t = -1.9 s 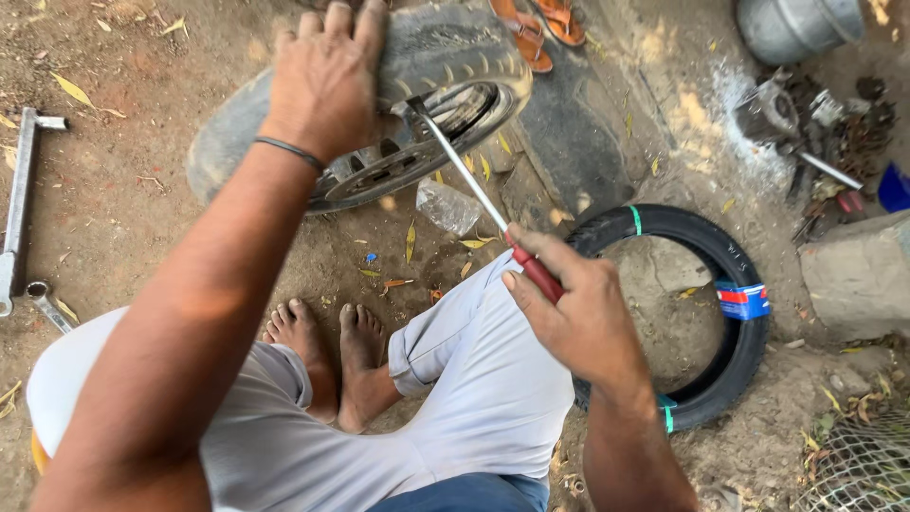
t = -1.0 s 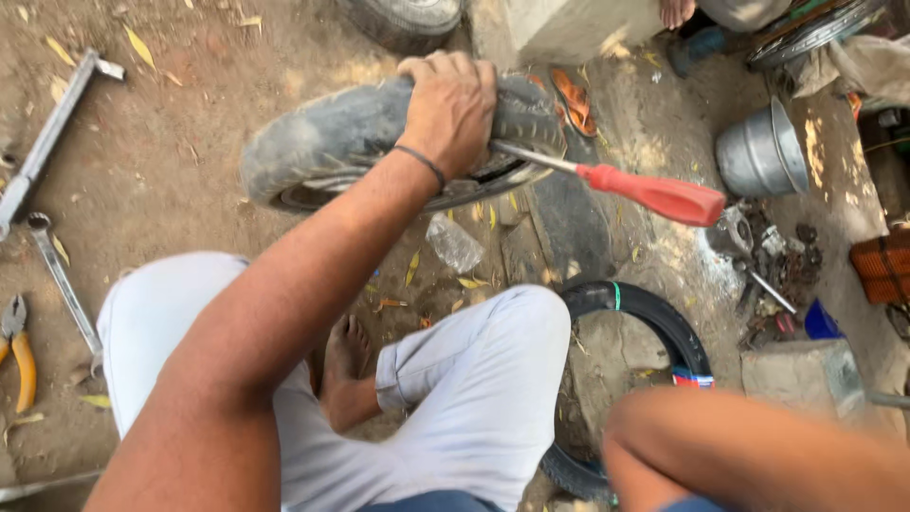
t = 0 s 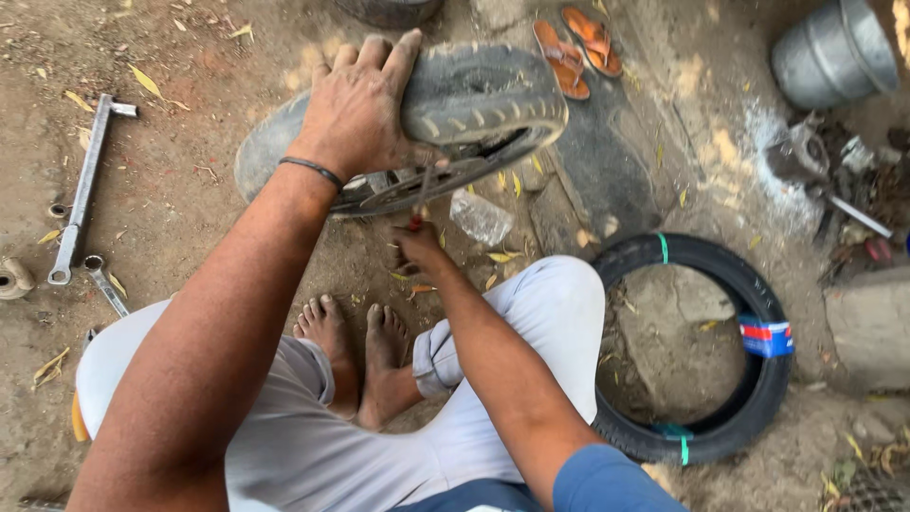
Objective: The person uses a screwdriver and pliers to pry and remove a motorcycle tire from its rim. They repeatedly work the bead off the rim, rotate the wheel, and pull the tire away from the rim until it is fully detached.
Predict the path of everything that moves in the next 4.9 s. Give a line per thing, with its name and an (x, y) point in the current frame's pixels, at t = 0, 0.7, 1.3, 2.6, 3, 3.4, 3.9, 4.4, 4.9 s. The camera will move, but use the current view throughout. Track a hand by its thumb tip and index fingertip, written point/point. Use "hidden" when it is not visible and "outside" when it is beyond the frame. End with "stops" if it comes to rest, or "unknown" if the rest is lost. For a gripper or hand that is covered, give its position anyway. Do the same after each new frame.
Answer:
motorcycle wheel with worn tire: (405, 131) (423, 107) (405, 126) (382, 138) (380, 123) (381, 133) (412, 124) (389, 127) (377, 135)
red-handled screwdriver: (421, 206) (406, 245) (466, 269) (587, 110) (469, 191) (436, 204) (417, 221) (392, 243) (426, 237)
left hand: (439, 164)/(413, 23) (329, 151)/(305, 61) (403, 121)/(400, 44) (471, 95)/(479, 33) (401, 40)/(419, 7) (431, 148)/(432, 13) (468, 150)/(461, 34) (307, 155)/(259, 69) (412, 121)/(414, 36)
right hand: (368, 220)/(379, 238) (388, 327)/(393, 334) (485, 335)/(485, 297) (451, 135)/(435, 65) (477, 229)/(495, 192) (414, 243)/(423, 254) (244, 278)/(245, 280) (393, 308)/(400, 300) (436, 295)/(440, 270)

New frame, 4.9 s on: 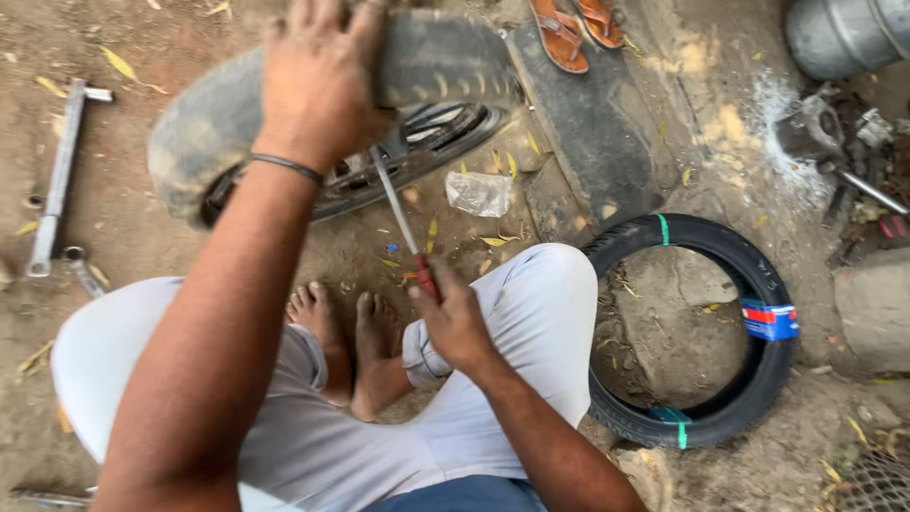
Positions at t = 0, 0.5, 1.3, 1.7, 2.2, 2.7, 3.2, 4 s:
motorcycle wheel with worn tire: (341, 125) (360, 130) (340, 112) (335, 106) (357, 129) (343, 113) stops
red-handled screwdriver: (405, 232) (486, 230) (456, 174) (461, 157) (380, 208) (348, 241) (411, 226) (438, 244)
left hand: (381, 108)/(374, 11) (355, 138)/(343, 38) (341, 96)/(320, 18) (353, 94)/outside (392, 149)/(360, 28) (383, 122)/outside (359, 147)/outside (317, 114)/(287, 53)
right hand: (417, 293)/(421, 266) (521, 296)/(520, 258) (496, 197)/(509, 175) (473, 213)/(503, 183) (326, 237)/(335, 252) (293, 322)/(295, 327) (369, 299)/(371, 307) (478, 315)/(473, 281)

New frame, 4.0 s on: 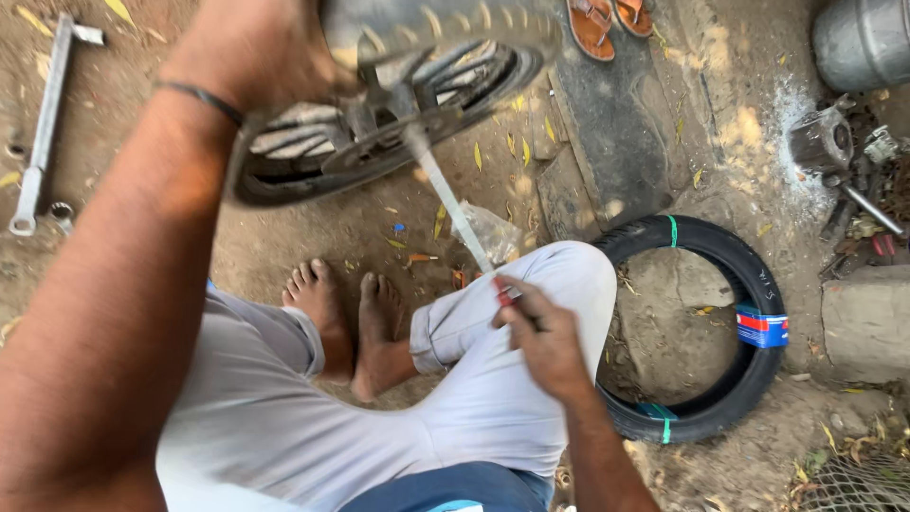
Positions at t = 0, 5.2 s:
red-handled screwdriver: (466, 235) (486, 183)

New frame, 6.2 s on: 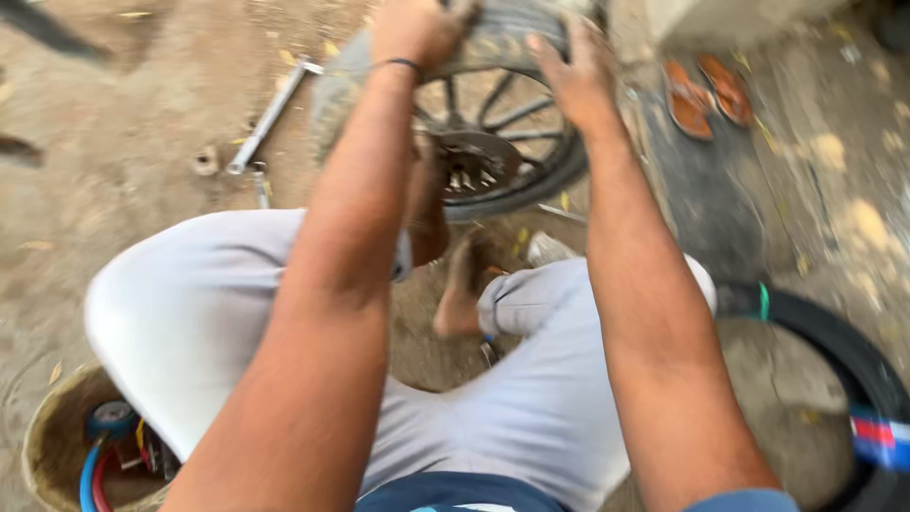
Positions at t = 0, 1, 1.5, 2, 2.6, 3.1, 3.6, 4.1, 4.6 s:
motorcycle wheel with worn tire: (462, 114) (477, 83) stops
left hand: outside/(444, 6) (462, 36)/outside (458, 28)/outside (460, 33)/outside (463, 23)/outside (464, 37)/outside (460, 68)/(447, 31) (449, 59)/(447, 62) (466, 9)/(480, 17)
right hand: (525, 34)/(556, 3) (488, 27)/(455, 14) (461, 37)/(449, 22) (476, 18)/(454, 2) (522, 45)/(494, 19) (562, 33)/(523, 14) (544, 12)/(510, 5) (542, 20)/(512, 24) (539, 13)/(510, 19)

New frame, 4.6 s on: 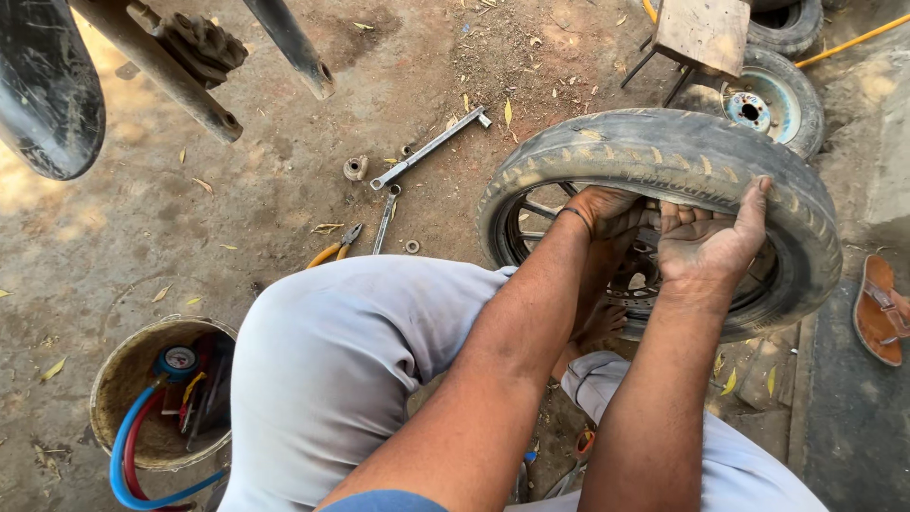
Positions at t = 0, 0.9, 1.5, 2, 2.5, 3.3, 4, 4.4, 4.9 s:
motorcycle wheel with worn tire: (657, 225) (660, 213) (644, 265) (637, 235) (565, 229) (552, 229) (551, 233) (541, 233) (548, 230)
left hand: (690, 156)/(699, 167) (643, 185)/(644, 178) (654, 189)/(629, 150) (609, 115)/(582, 104) (498, 114)/(485, 140) (491, 241)/(460, 262) (572, 293)/(553, 283) (553, 289)/(537, 279) (509, 302)/(513, 289)
right hand: (772, 187)/(727, 170) (760, 165)/(732, 149) (750, 247)/(692, 251) (635, 275)/(626, 291) (580, 304)/(574, 333) (608, 302)/(605, 329) (899, 389)/(895, 380) (737, 343)/(732, 347) (587, 225)/(598, 216)

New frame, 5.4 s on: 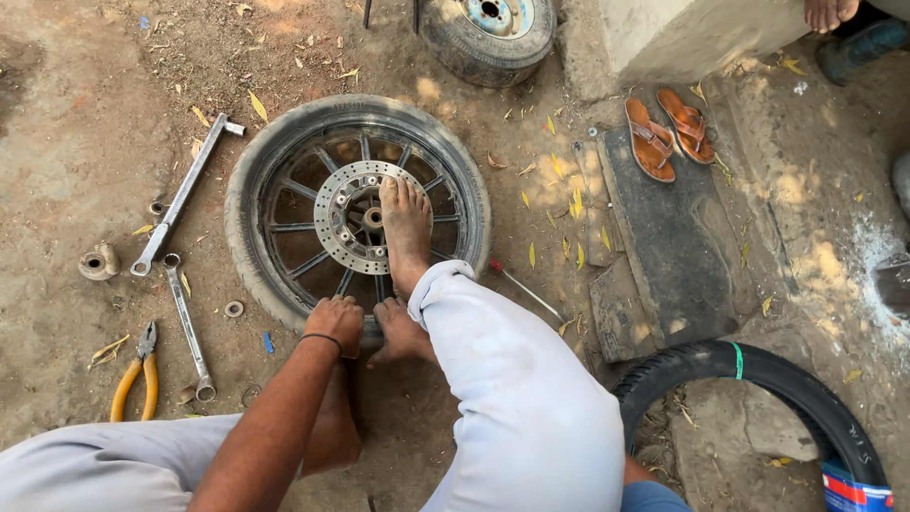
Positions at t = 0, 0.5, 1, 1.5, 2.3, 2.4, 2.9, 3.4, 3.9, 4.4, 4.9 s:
left hand: (359, 342)/(358, 319) (382, 364)/(368, 331) (390, 343)/(381, 326) (381, 328)/(372, 325) (397, 323)/(399, 315) (391, 326)/(388, 322) (402, 311)/(402, 313) (389, 325)/(389, 324) (405, 327)/(403, 325) (396, 314)/(392, 316) (394, 306)/(391, 307)
right hand: (393, 199)/(391, 172) (398, 197)/(391, 167) (395, 194)/(393, 170) (401, 197)/(399, 168) (404, 187)/(408, 171) (401, 177)/(407, 166) (396, 180)/(403, 168) (399, 178)/(412, 167) (387, 207)/(399, 188) (416, 364)/(415, 322) (383, 234)/(396, 198)

